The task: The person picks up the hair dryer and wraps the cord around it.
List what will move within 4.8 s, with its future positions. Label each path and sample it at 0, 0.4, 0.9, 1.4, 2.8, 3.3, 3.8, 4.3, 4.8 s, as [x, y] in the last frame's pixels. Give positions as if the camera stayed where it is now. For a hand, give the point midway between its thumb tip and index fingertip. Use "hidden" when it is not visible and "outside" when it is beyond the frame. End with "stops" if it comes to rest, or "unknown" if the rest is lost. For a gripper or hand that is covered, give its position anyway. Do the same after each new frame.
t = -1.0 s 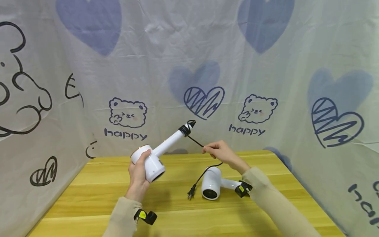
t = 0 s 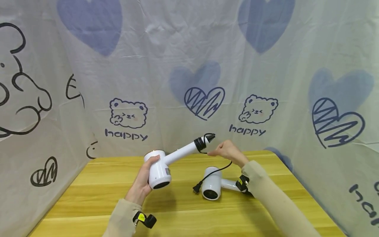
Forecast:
white hair dryer with black cord: [169, 161] [170, 165] [170, 167] [168, 164] [160, 154] [166, 158] [173, 164] [173, 166] [174, 168]
left hand: [160, 155] [163, 159] [163, 157] [160, 154] [151, 150] [158, 151] [167, 158] stops
right hand: [210, 154] [213, 147] [204, 148] [201, 148] [203, 155] [214, 159] [215, 150] [210, 144] [207, 143]

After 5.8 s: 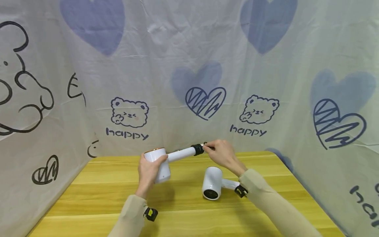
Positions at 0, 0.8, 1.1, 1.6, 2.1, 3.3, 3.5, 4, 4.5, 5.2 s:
white hair dryer with black cord: [170, 159] [162, 156] [164, 156] [175, 165] [177, 171] [170, 168] [170, 170] [172, 172] [174, 172] [166, 172]
left hand: [160, 153] [153, 152] [156, 151] [168, 158] [171, 162] [163, 161] [163, 163] [164, 162] [164, 161] [156, 161]
right hand: [201, 146] [203, 156] [209, 161] [214, 160] [209, 151] [195, 163] [193, 164] [190, 166] [191, 175] [183, 173]

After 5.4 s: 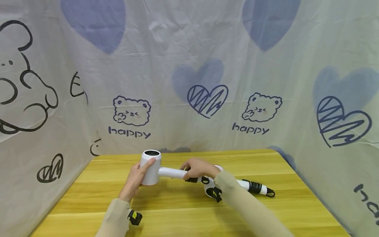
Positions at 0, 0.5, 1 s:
white hair dryer with black cord: [163, 171] [158, 179] [161, 185]
left hand: [154, 158] [150, 165] [152, 170]
right hand: [180, 173] [175, 184] [176, 190]

